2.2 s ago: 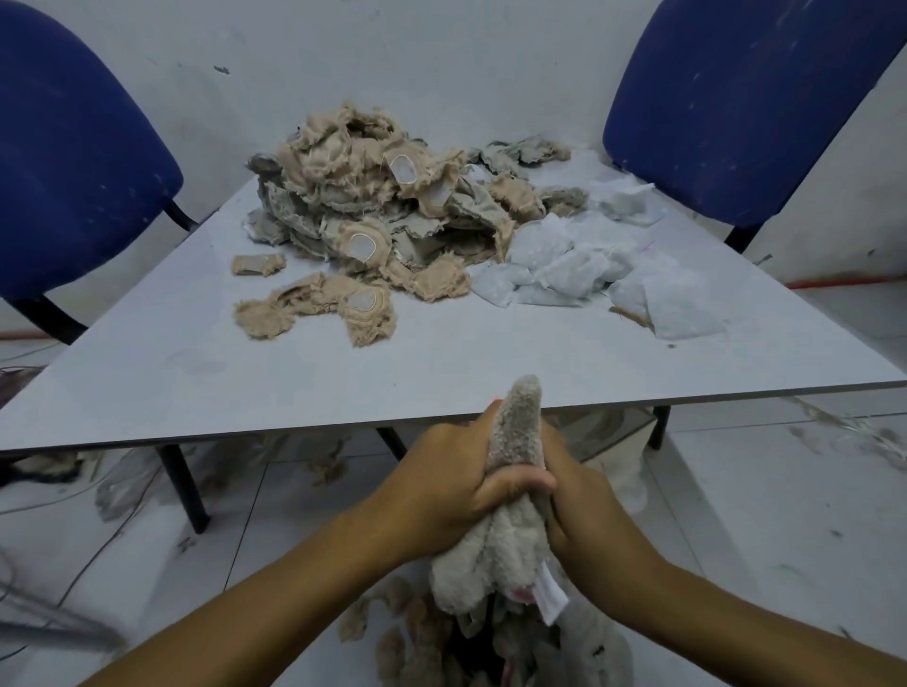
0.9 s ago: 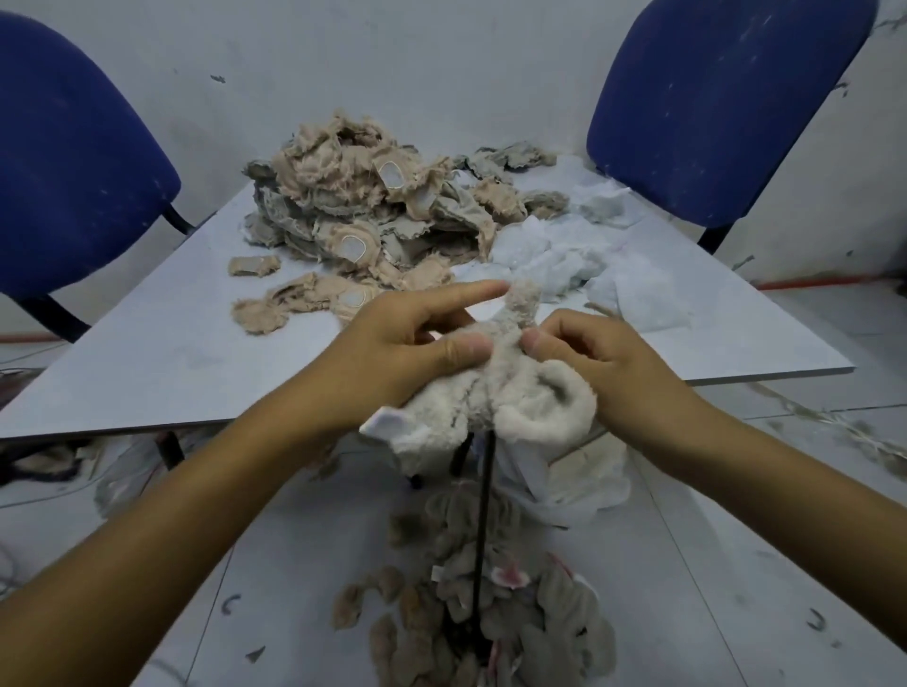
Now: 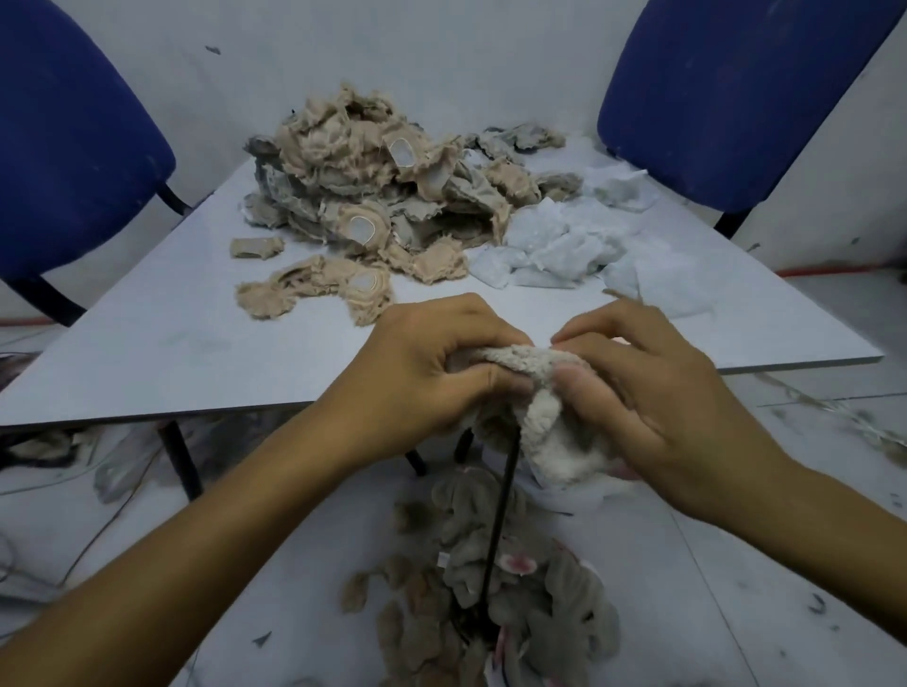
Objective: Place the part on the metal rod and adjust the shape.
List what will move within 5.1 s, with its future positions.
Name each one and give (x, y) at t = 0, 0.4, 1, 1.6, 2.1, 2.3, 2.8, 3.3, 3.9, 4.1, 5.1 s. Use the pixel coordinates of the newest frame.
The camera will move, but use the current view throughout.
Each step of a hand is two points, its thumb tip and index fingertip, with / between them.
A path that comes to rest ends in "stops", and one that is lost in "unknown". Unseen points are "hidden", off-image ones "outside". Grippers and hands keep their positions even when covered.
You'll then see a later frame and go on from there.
grey plush toy with pink hat: (539, 411) (536, 395) (540, 395) (514, 425) (515, 418) (531, 406) (515, 388) (522, 394) (518, 414) (524, 354) (473, 301)
left hand: (528, 377)/(535, 349) (547, 380)/(540, 360) (541, 380)/(534, 342) (505, 432)/(522, 437) (538, 413)/(534, 407) (551, 396)/(545, 390) (510, 381)/(515, 325) (543, 393)/(540, 371) (524, 431)/(520, 405) (540, 349)/(548, 316) (427, 258)/(434, 245)
right hand: (557, 372)/(540, 361) (564, 386)/(554, 359) (532, 398)/(535, 332) (522, 436)/(521, 412) (500, 458)/(495, 457) (521, 442)/(516, 446) (521, 389)/(519, 363) (537, 391)/(569, 391) (565, 421)/(576, 424) (555, 378)/(567, 378) (527, 298)/(523, 260)

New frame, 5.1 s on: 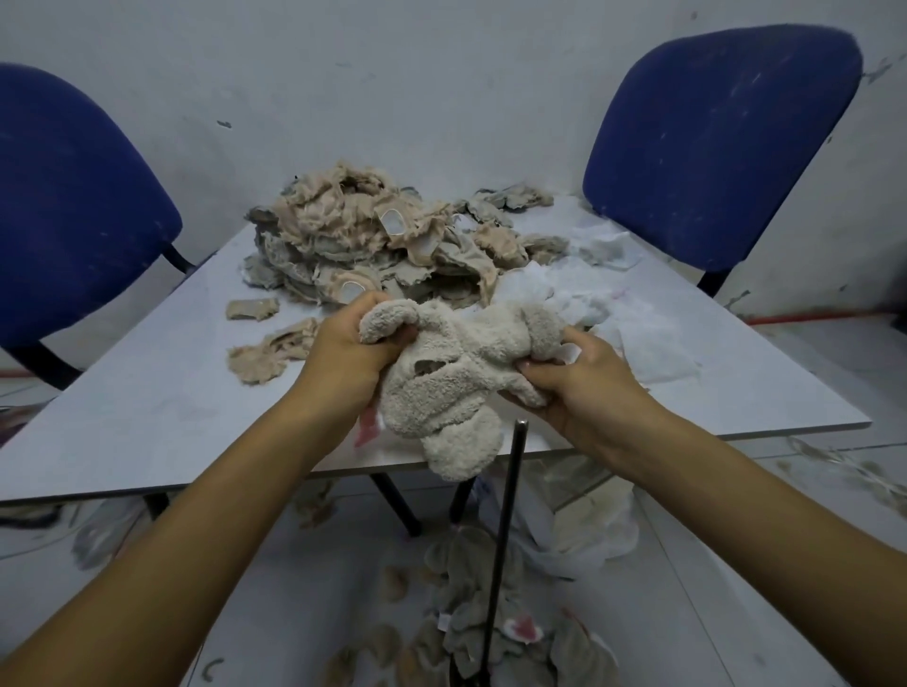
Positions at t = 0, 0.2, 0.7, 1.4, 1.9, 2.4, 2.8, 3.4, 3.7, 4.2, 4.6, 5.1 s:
grey plush toy with pink hat: (456, 371) (460, 325) (474, 404) (462, 406) (463, 439) (460, 427) (461, 430) (466, 433) (458, 419) (472, 416) stops
white stuffing pouch: (522, 286) (522, 286) (522, 286) (555, 312) (503, 343) (490, 359) (497, 364) (502, 380) (471, 375) hidden hidden hidden
left hand: (412, 329)/(417, 319) (406, 296)/(410, 280) (462, 373)/(441, 363) (470, 376)/(461, 350) (468, 369)/(473, 356) (465, 359)/(452, 352) (466, 355)/(453, 349) (473, 358)/(459, 351) (453, 351)/(444, 345) (490, 368)/(479, 338) (460, 355)/(466, 337) (472, 378)/(497, 337)
right hand: (511, 366)/(504, 331) (507, 343)/(505, 336) (552, 366)/(529, 316) (550, 292)/(559, 284) (481, 349)/(491, 318) (474, 367)/(496, 379) (477, 361)/(485, 363) (479, 371)/(482, 362) (474, 382)/(476, 340) (500, 363)/(508, 324) (482, 374)/(467, 338) (496, 369)/(483, 336)

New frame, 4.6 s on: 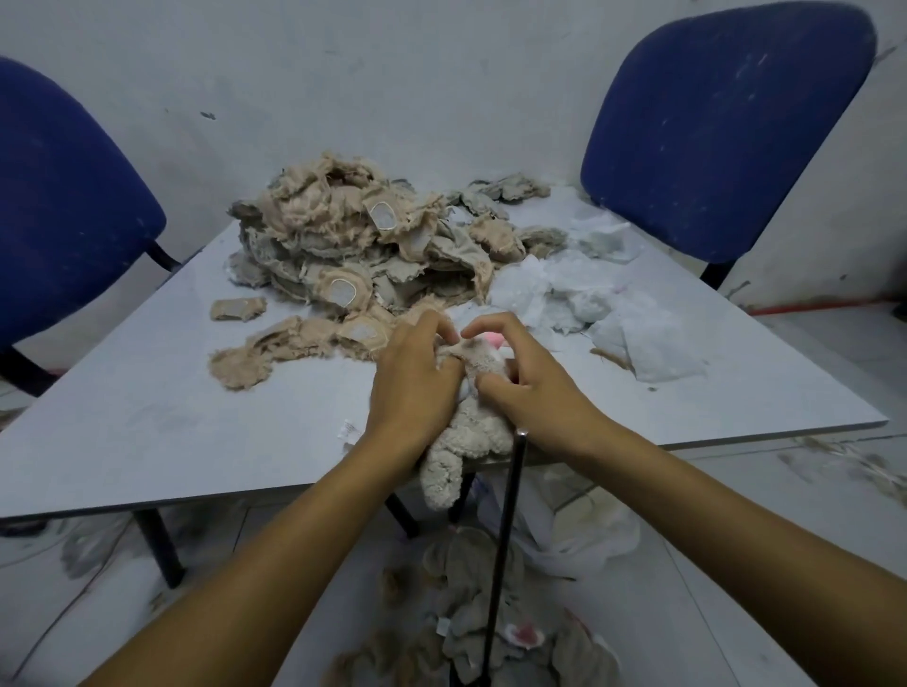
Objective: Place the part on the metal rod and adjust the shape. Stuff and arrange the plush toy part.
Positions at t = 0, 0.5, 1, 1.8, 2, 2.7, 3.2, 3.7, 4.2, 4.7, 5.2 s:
grey plush toy with pink hat: (468, 414) (467, 421) (497, 416) (476, 459) (472, 461) (422, 554) (382, 629) stops
tan furry fabric piece: (364, 334) (364, 334) (364, 334) (364, 334) (364, 334) (357, 337) (451, 397) (459, 376) (463, 367) (468, 374) (478, 332)
tan furry piece with orange patch: hidden hidden hidden hidden hidden hidden hidden (465, 407) (462, 429) stops
left hand: (455, 356)/(461, 338) (468, 381)/(495, 337) (483, 370)/(512, 309) (475, 427)/(477, 411) (468, 426)/(470, 415) (398, 369)/(400, 346) (442, 384)/(458, 370) (446, 373)/(459, 354) (453, 362)/(452, 362) (469, 386)/(461, 381) (469, 323)/(456, 330)
right hand: (480, 377)/(463, 339) (494, 372)/(480, 337) (528, 359)/(500, 312) (515, 437)/(542, 441) (506, 424)/(541, 431) (447, 414)/(450, 413) (470, 388)/(462, 369) (473, 357)/(469, 351) (454, 391)/(447, 341) (458, 385)/(468, 363) (477, 346)/(483, 343)

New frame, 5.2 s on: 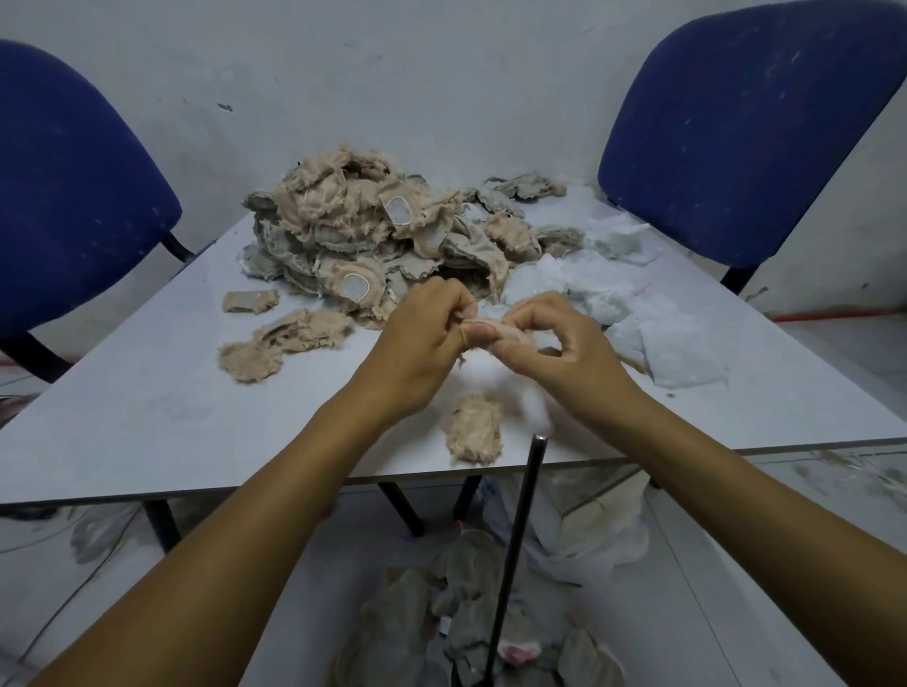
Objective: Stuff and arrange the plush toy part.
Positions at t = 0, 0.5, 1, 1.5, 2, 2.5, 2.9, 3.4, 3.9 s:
tan furry fabric piece: (493, 331) (514, 322) (450, 317) (421, 568) hidden hidden hidden hidden hidden
tan furry piece with orange patch: (475, 429) (475, 429) (474, 429) (499, 373) (509, 366) (511, 341) (461, 352) hidden hidden
tan furry fabric piece: (437, 317) (437, 317) (437, 317) (437, 317) (437, 317) (440, 319) (442, 321) (444, 323) (468, 371)
left hand: (484, 322)/(470, 329) (497, 334)/(488, 328) (435, 317)/(466, 306) (498, 387)/(505, 353) (498, 355)/(497, 359) (488, 340)/(475, 351) (441, 354)/(482, 340) (444, 359)/(448, 321) (470, 383)/(475, 364)
right hand: (493, 345)/(498, 342) (523, 327)/(543, 333) (494, 422)/(473, 410) (513, 355)/(515, 357) (506, 389)/(501, 378) (506, 336)/(538, 370) (535, 350)/(518, 324) (514, 363)/(491, 362) (464, 380)/(465, 347)

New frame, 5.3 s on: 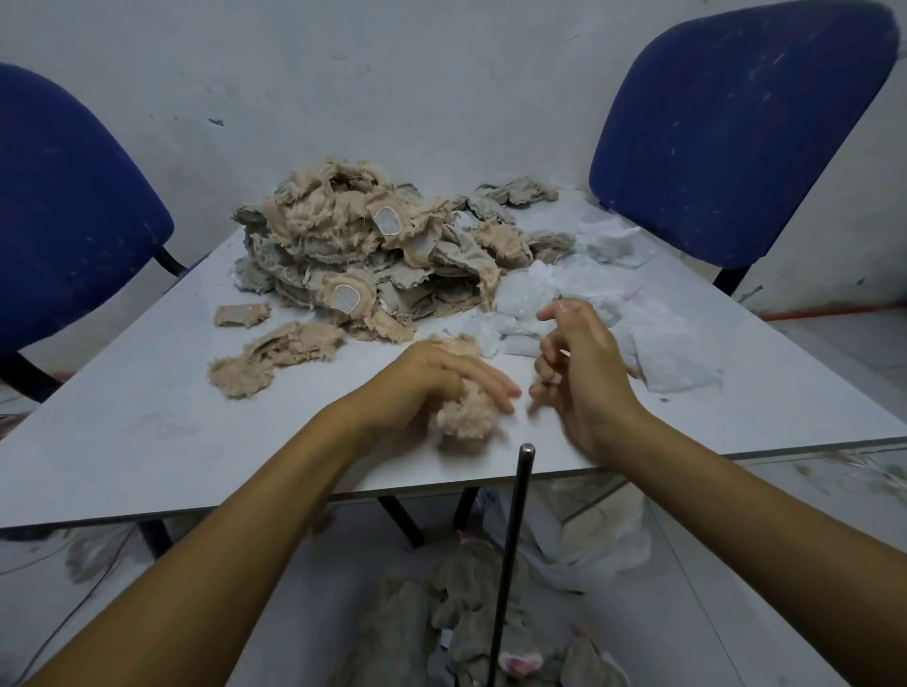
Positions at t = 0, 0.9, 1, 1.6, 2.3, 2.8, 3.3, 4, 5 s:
tan furry fabric piece: (466, 414) (451, 468) (451, 468) (451, 468) (451, 468) (451, 468) (447, 495) hidden hidden
tan furry fabric piece: (456, 347) (473, 394) (470, 395) (458, 405) (491, 369) (464, 371) (462, 440) hidden hidden
tan furry fabric piece: (296, 341) (296, 341) (296, 341) (296, 341) (296, 341) (296, 341) (296, 341) (296, 341) (340, 344)
tan furry piece with white patch: (240, 375) (240, 375) (240, 375) (240, 375) (240, 375) (240, 375) (240, 375) (240, 375) (298, 374)
thin brown fabric scrap: (617, 368) (617, 368) (617, 368) (617, 368) (617, 368) (617, 368) (564, 382) (490, 401) (503, 385)
left hand: (456, 398)/(505, 399) (469, 388)/(474, 379) (472, 394)/(474, 375) (471, 364)/(451, 408) (481, 371)/(479, 380) (465, 377)/(464, 368) (436, 426)/(495, 427) (434, 393)/(466, 388) (376, 396)/(401, 371)
right hand: (547, 308)/(533, 320) (477, 377)/(463, 356) (470, 383)/(462, 367) (474, 394)/(483, 403) (506, 355)/(505, 344) (482, 370)/(484, 362) (548, 368)/(532, 352) (517, 381)/(478, 367) (534, 373)/(494, 342)

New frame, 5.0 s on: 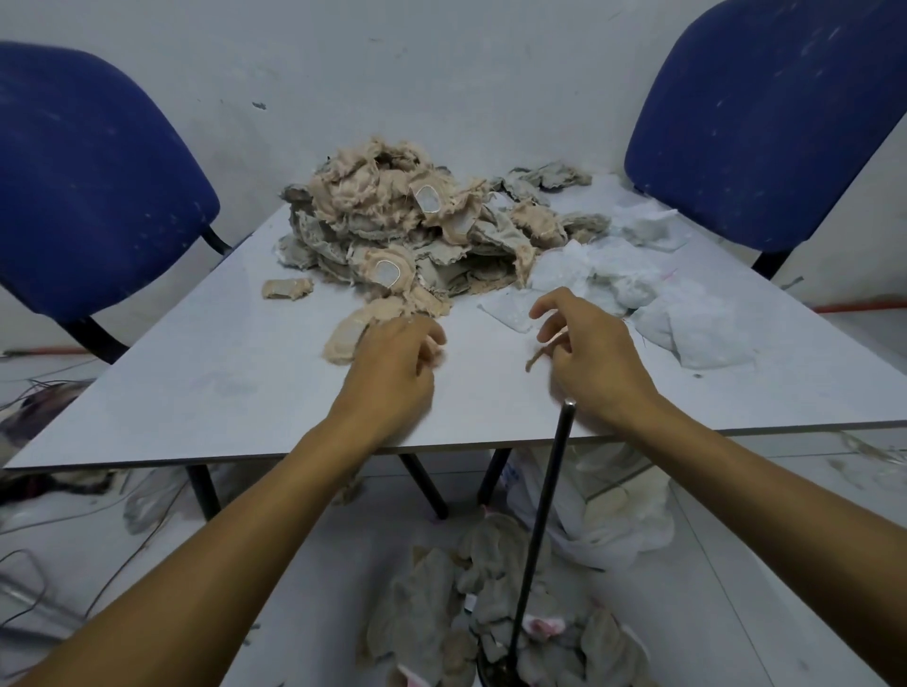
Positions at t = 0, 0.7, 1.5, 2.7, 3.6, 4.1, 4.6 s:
tan furry fabric piece: (385, 312) (458, 343) (513, 354) (523, 331) (512, 329) (532, 322) (537, 456)
tan furry piece with white patch: (349, 337) (380, 331) stops
thin brown fabric scrap: (539, 356) (449, 490) hidden hidden hidden hidden hidden
left hand: (416, 363)/(440, 340) (463, 344)/(468, 341) (497, 336)/(500, 325) (509, 350)/(498, 338) (494, 332)/(485, 339) (528, 326)/(512, 336) (481, 344)/(503, 318)
right hand: (568, 346)/(531, 315) (556, 361)/(501, 319) (502, 343)/(505, 314) (508, 346)/(513, 354) (508, 344)/(511, 351) (528, 326)/(537, 319) (544, 346)/(526, 327)

